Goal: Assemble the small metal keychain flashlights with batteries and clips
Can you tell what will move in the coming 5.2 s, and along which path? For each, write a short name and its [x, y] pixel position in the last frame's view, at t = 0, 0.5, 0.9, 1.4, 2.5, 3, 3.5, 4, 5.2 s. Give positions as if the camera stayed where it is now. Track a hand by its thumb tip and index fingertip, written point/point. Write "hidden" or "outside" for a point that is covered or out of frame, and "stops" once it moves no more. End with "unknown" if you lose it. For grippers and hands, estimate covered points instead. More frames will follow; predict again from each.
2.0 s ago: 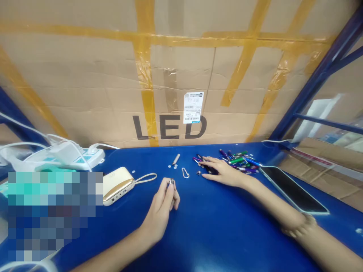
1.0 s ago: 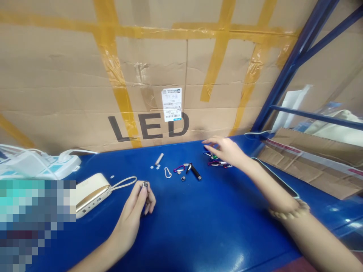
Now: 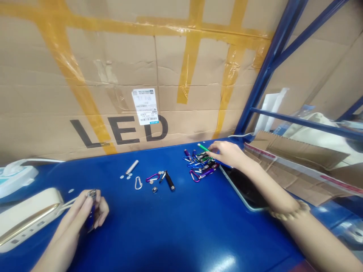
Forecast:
purple keychain flashlight: [91, 207] [84, 211] [92, 214] [93, 217] [117, 231] [110, 238] [111, 238] [114, 243] [109, 241]
blue keychain flashlight: [90, 221] [86, 225] [93, 228] [94, 230] [123, 200] stops
blue carabiner clip: hidden hidden hidden [189, 145] [138, 215] [135, 227] [132, 226] [136, 230] [134, 225]
green keychain flashlight: [204, 148] [205, 151] [205, 153] stops
blue keychain flashlight: [219, 162] [226, 165] stops
silver flashlight end cap: [92, 194] [85, 198] [93, 201] [96, 201] [128, 221] [126, 231] hidden hidden hidden
left hand: [98, 193]/[100, 213] [94, 199]/[93, 217] [95, 203]/[96, 219] [99, 205]/[104, 223] [128, 226]/[138, 229] [125, 229]/[128, 244] [129, 225]/[130, 238] [131, 235]/[134, 242] [128, 226]/[137, 228]
right hand: [207, 153]/[210, 154] [192, 168]/[189, 168] [186, 163]/[183, 156] [187, 146]/[188, 147] [142, 221]/[134, 204] [137, 233]/[129, 225] [136, 235]/[129, 231] [132, 231]/[131, 229] [137, 224]/[139, 230]

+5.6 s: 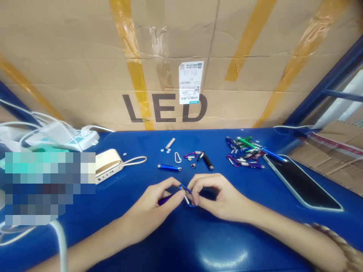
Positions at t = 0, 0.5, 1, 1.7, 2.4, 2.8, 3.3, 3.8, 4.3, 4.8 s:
purple keychain flashlight: [167, 199] [168, 195] [173, 189] [166, 195] [169, 200] [170, 200] [169, 195] [168, 193] [162, 189] [171, 192]
blue carabiner clip: [188, 195] [187, 185] [184, 184] [187, 191] [189, 197] [190, 194] [187, 189] [189, 184] [186, 182] [190, 188]
left hand: [186, 191]/[185, 198] [183, 184]/[183, 192] [180, 187]/[184, 190] [179, 184]/[179, 193] [182, 190]/[180, 202] [183, 191]/[179, 200] [179, 186]/[181, 191] [183, 187]/[186, 194] [178, 179]/[176, 186] [179, 189]/[176, 194]
right hand: [191, 196]/[196, 207] [184, 192]/[176, 181] [188, 184]/[179, 176] [189, 188]/[177, 184] [189, 195]/[185, 197] [186, 199]/[181, 200] [186, 187]/[183, 187] [191, 181]/[189, 179] [186, 194]/[180, 176] [185, 194]/[186, 202]

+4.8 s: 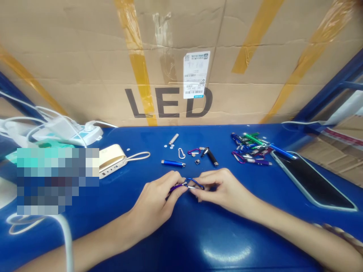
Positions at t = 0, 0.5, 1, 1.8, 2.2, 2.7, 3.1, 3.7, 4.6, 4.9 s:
purple keychain flashlight: [175, 188] [175, 187] [176, 187] [190, 197] [173, 181] [176, 177] [179, 177] [168, 170] [163, 177] [166, 185]
blue carabiner clip: [195, 184] [193, 185] [192, 185] [193, 170] [237, 136] hidden hidden hidden [224, 143] [224, 143]
purple carabiner clip: [194, 152] [194, 152] [194, 152] [194, 152] [194, 152] [194, 152] [194, 152] [196, 149] [187, 187] [186, 188]
silver flashlight end cap: hidden hidden hidden [197, 192] [182, 171] [187, 170] [188, 169] [168, 161] [164, 166] [169, 177]
left hand: [183, 185]/[181, 190] [183, 183]/[184, 189] [183, 184]/[184, 185] [195, 197]/[198, 201] [186, 176]/[188, 177] [189, 176]/[191, 175] [195, 176]/[190, 185] [183, 165]/[178, 178] [179, 173]/[166, 183] [177, 179]/[166, 191]
right hand: [190, 190]/[191, 198] [190, 192]/[183, 186] [191, 192]/[183, 183] [196, 173]/[186, 169] [243, 134]/[235, 127] [248, 139]/[240, 137] [214, 149]/[207, 142] [195, 151]/[196, 150] [186, 196]/[176, 176] [184, 196]/[182, 193]

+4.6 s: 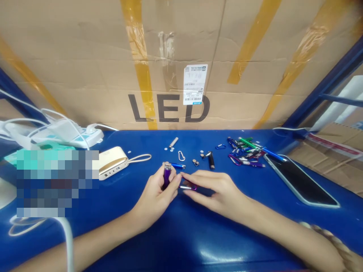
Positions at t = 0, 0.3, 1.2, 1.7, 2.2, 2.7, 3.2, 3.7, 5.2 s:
purple keychain flashlight: [167, 176] [170, 183] [179, 195] [178, 195] [181, 193] [179, 184] [180, 186] [184, 185] [184, 183]
purple carabiner clip: [188, 185] [187, 187] [190, 178] [190, 184] [205, 192] [220, 219] stops
silver flashlight end cap: [167, 165] [171, 177] [185, 189] [185, 186] [203, 198] [223, 211] stops
silver button battery: hidden hidden hidden hidden hidden [218, 205] [213, 193] [209, 184] [190, 177]
left hand: [181, 172]/[169, 182] [179, 178]/[169, 189] [190, 200]/[174, 202] [193, 203]/[175, 201] [188, 200]/[189, 196] [194, 182]/[186, 179] [193, 181]/[187, 182] [193, 180]/[193, 188] [189, 179]/[195, 176]
right hand: [188, 193]/[179, 175] [186, 194]/[184, 192] [196, 181]/[189, 178] [193, 187]/[186, 185] [190, 201]/[178, 163] [234, 229]/[207, 196] [213, 209]/[211, 203] [210, 185]/[206, 186] [203, 193]/[192, 174]

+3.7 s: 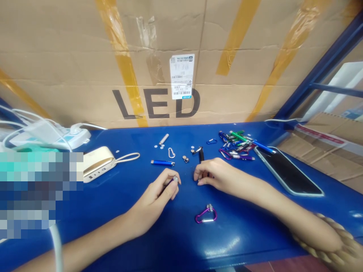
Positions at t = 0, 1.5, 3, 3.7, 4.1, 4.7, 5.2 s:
purple keychain flashlight: [168, 184] [169, 182] [158, 187] [156, 183] [159, 184] [159, 187] [158, 189]
purple carabiner clip: [206, 215] [206, 215] [183, 177] [180, 181] stops
silver flashlight end cap: [210, 207] [210, 207] [173, 181] hidden hidden hidden hidden
silver button battery: [198, 181] [174, 176] hidden hidden hidden hidden hidden
left hand: [177, 179]/[179, 186] [173, 178]/[181, 174] [174, 182]/[163, 189] [172, 174]/[161, 185] [173, 175]/[164, 188] [172, 179]/[162, 189] [173, 181]/[162, 193]
right hand: [198, 182]/[195, 183] [185, 193]/[175, 174] [180, 181]/[177, 180] [180, 190]/[171, 172] [180, 188]/[172, 175] [178, 191]/[173, 178] [181, 184]/[177, 181]

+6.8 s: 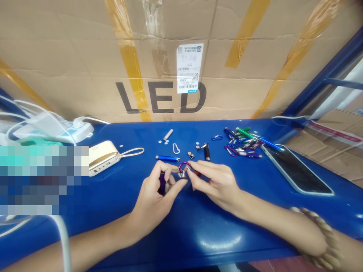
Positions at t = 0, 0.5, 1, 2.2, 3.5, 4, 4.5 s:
purple keychain flashlight: [162, 182] [163, 181] [163, 177] [163, 178] [180, 191] [184, 196] [167, 172]
purple carabiner clip: [187, 168] [185, 170] [184, 166] [185, 153] [182, 156] stops
silver flashlight end cap: [182, 174] [184, 173] [180, 169] [184, 176] [187, 186] [188, 195] [171, 164]
left hand: [182, 177]/[164, 183] [178, 175]/[166, 180] [176, 172]/[168, 177] [183, 175]/[166, 175] [187, 191]/[188, 194] [185, 196]/[182, 203] [175, 167]/[172, 180]
right hand: [189, 173]/[185, 176] [188, 175]/[184, 174] [189, 169]/[185, 167] [194, 161]/[186, 149] [191, 183]/[190, 185] [194, 191]/[195, 204] [192, 158]/[188, 157]

